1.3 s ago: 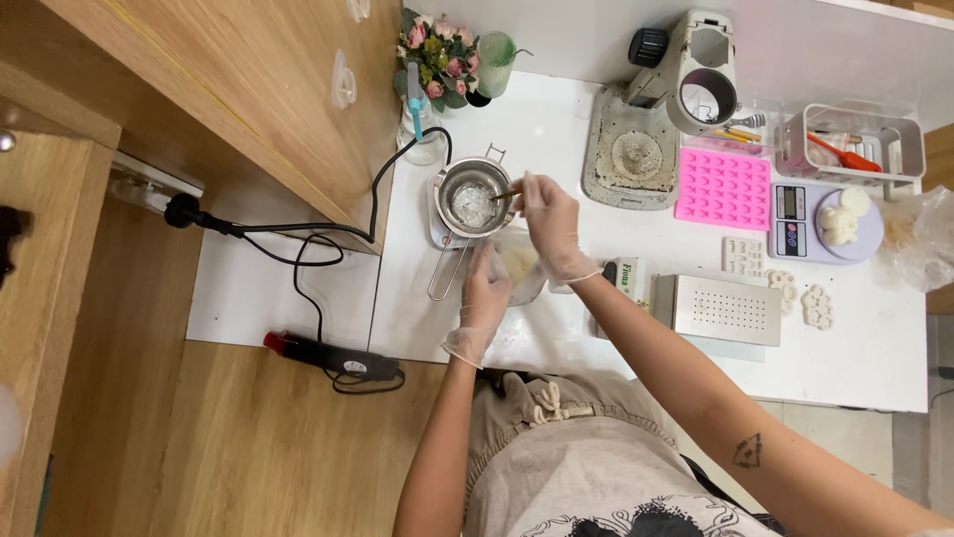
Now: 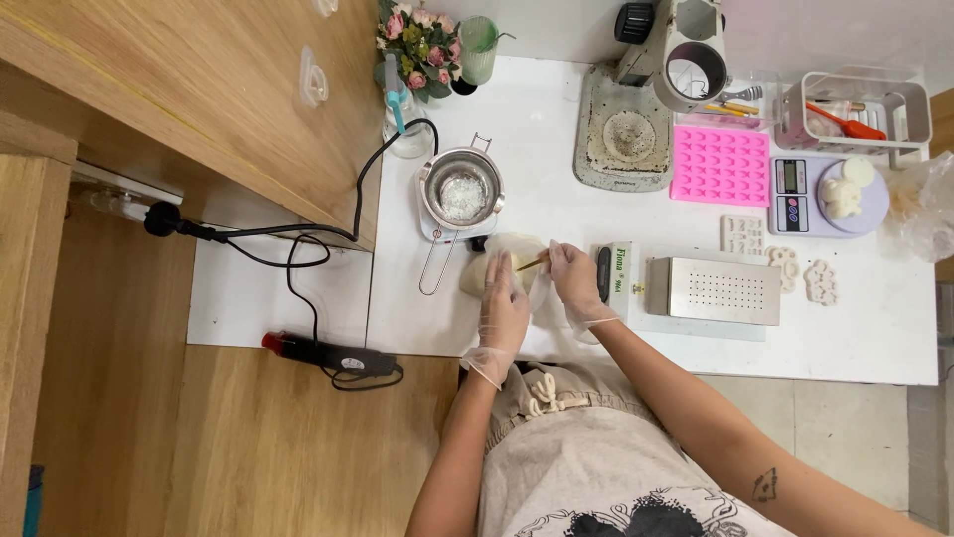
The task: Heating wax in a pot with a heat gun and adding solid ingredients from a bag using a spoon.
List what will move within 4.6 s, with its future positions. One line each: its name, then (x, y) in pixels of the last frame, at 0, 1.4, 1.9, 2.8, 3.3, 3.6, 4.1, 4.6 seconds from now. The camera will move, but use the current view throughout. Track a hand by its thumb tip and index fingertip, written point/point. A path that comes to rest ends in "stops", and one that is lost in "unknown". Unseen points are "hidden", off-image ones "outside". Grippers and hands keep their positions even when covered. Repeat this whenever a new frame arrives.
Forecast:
long gold metal spoon: (529, 264) (538, 195) (482, 173) (527, 259) (542, 255) (551, 252) (555, 241) (544, 215)
clear plastic bag of wax flakes: (505, 268) (513, 252) (512, 255) (501, 270) (509, 265) (509, 262) (515, 252) (517, 252)
left hand: (515, 292)/(509, 253) (496, 273)/(485, 228) (496, 275)/(486, 231) (522, 301)/(514, 257) (517, 298)/(509, 253) (511, 294)/(502, 249) (500, 278)/(492, 231) (499, 273)/(490, 230)
right hand: (553, 247)/(539, 260) (578, 167)/(555, 183) (482, 168)/(482, 172) (551, 250)/(535, 259) (573, 242)/(557, 252) (588, 238)/(569, 247) (594, 220)/(574, 233) (585, 192)/(566, 205)

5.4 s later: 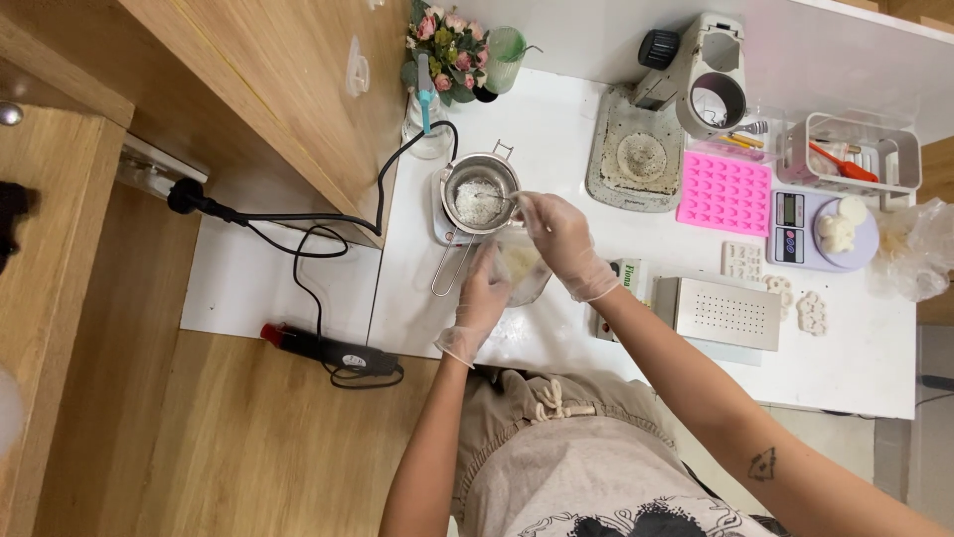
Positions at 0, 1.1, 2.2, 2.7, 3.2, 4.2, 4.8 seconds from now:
long gold metal spoon: (508, 197) (536, 276) (560, 227) (528, 176) (518, 178) (557, 254) (534, 270)
left hand: (506, 286)/(501, 239) (522, 311)/(519, 268) (499, 281)/(493, 236) (499, 280)/(493, 239) (500, 282)/(495, 238) (506, 294)/(496, 250) (509, 308)/(501, 262)
right hand: (517, 199)/(512, 203) (564, 262)/(548, 271) (603, 205)/(581, 217) (563, 163)/(547, 171) (554, 161)/(537, 170) (577, 240)/(571, 247) (546, 269)/(545, 263)

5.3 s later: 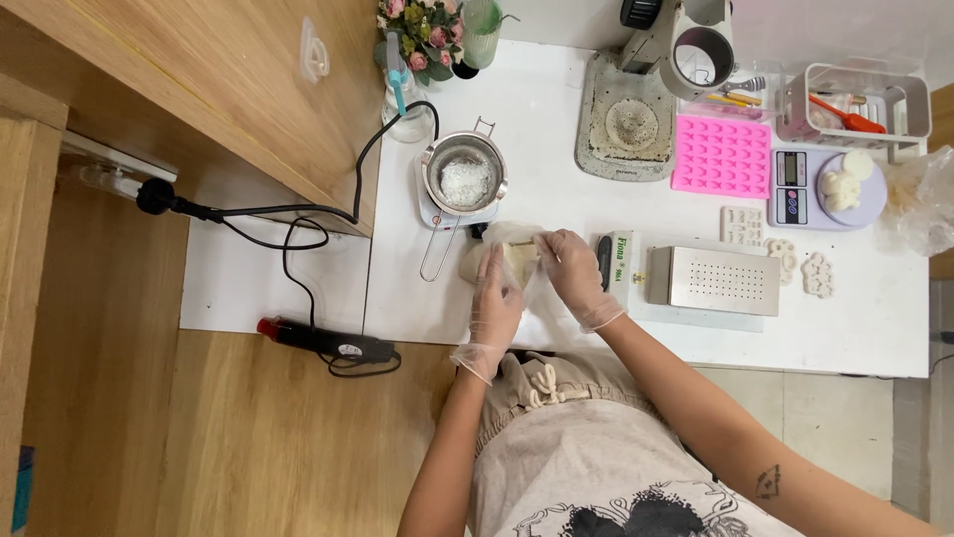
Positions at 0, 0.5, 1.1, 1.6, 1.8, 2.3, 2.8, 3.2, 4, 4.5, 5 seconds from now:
long gold metal spoon: (526, 243) (535, 253) (556, 233) (545, 174) (514, 144) (511, 156) (542, 230) (532, 253) (551, 227) (535, 158) (524, 159)
left hand: (511, 291)/(501, 245) (517, 294)/(509, 247) (503, 283)/(495, 236) (495, 260)/(485, 219) (494, 259)/(485, 218) (492, 258)/(484, 219) (502, 280)/(491, 229) (523, 292)/(515, 245) (499, 269)/(489, 224) (492, 260)/(486, 216) (492, 263)/(485, 218)
right hand: (537, 244)/(540, 243) (558, 237)/(552, 243) (589, 213)/(578, 224) (585, 148)/(574, 163) (546, 125)/(535, 132) (527, 153)/(519, 147) (553, 230)/(555, 225) (556, 238)/(547, 244) (589, 206)/(577, 215) (578, 137)/(563, 145) (554, 148)/(546, 148)

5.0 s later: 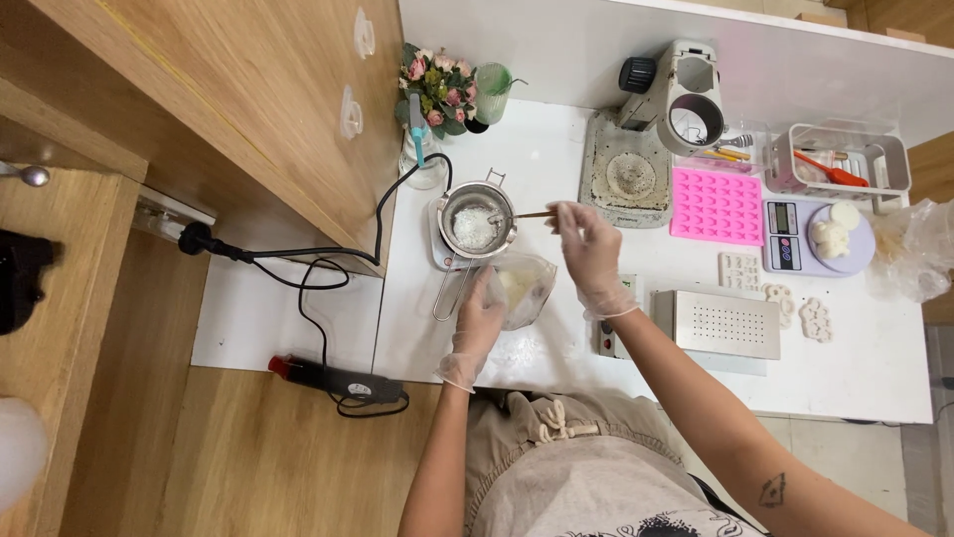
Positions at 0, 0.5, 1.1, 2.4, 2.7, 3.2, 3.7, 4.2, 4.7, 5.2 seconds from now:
long gold metal spoon: (532, 215) (550, 295) (551, 298) (505, 235) (559, 254) (547, 296) (545, 298) (565, 284) (527, 213) (518, 208)
left hand: (500, 310)/(493, 266) (530, 334)/(520, 285) (537, 345)/(524, 294) (503, 318)/(494, 276) (509, 326)/(497, 280) (541, 343)/(528, 294) (536, 342)/(524, 292) (509, 315)/(498, 273) (501, 306)/(492, 269) (501, 305)/(491, 267)
right hand: (560, 205)/(553, 205) (565, 296)/(565, 291) (580, 289)/(569, 294) (517, 242)/(514, 235) (600, 239)/(587, 244) (555, 292)/(553, 291) (573, 288)/(560, 293) (600, 267)/(587, 276) (565, 195)/(550, 201) (529, 206)/(525, 203)

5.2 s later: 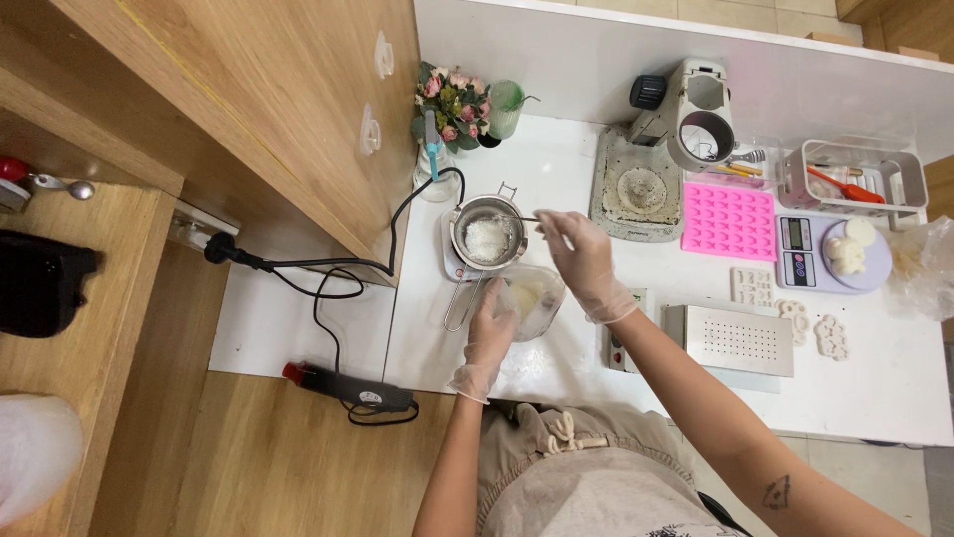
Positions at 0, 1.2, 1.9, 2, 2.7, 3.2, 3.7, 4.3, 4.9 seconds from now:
long gold metal spoon: (531, 219) (549, 310) (575, 281) (569, 270) (509, 241) (574, 290) (541, 301) (565, 296) (570, 291)
left hand: (512, 315)/(502, 277) (545, 347)/(535, 298) (513, 318)/(502, 281) (512, 318)/(502, 279) (509, 318)/(500, 281) (515, 328)/(504, 286) (541, 341)/(531, 300) (527, 341)/(518, 294) (521, 321)/(512, 278)
right hand: (542, 218)/(538, 215) (570, 303)/(566, 305) (611, 273)/(601, 279) (606, 261)/(595, 267) (527, 252)/(520, 240) (607, 282)/(597, 284) (557, 295)/(548, 298) (594, 290)/(585, 294) (605, 278)/(596, 284)

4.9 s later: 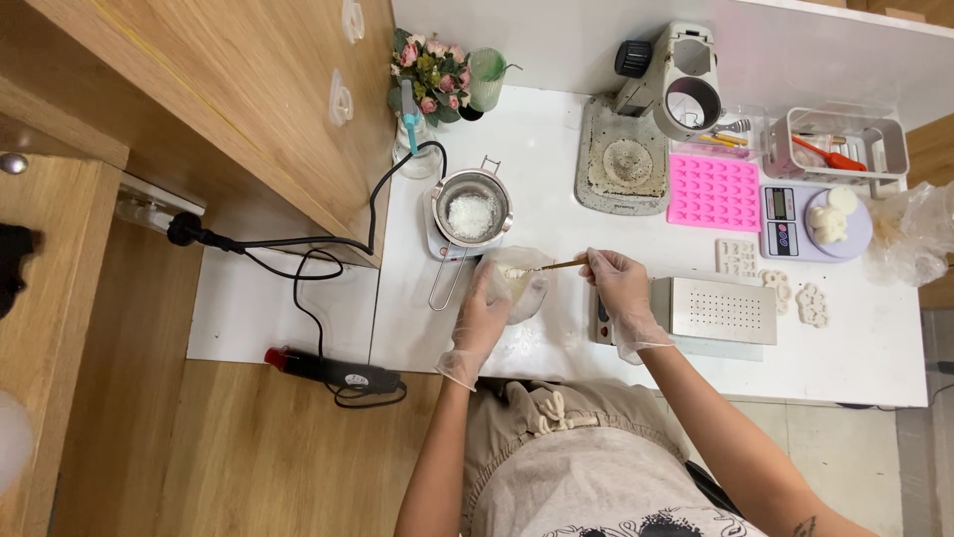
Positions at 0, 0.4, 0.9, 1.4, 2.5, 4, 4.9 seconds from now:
long gold metal spoon: (553, 267) (539, 223) (514, 223) (546, 268) (546, 267) (519, 206) (528, 281)
left hand: (504, 299)/(494, 256) (492, 289)/(484, 252) (492, 294)/(483, 258) (499, 302)/(488, 262) (506, 303)/(496, 260) (487, 298)/(479, 259) (520, 315)/(510, 269)
right hand: (588, 253)/(579, 259) (578, 211)/(569, 215) (525, 227)/(523, 221) (559, 263)/(558, 267) (576, 257)/(566, 263) (544, 202)/(535, 199) (543, 272)/(536, 274)

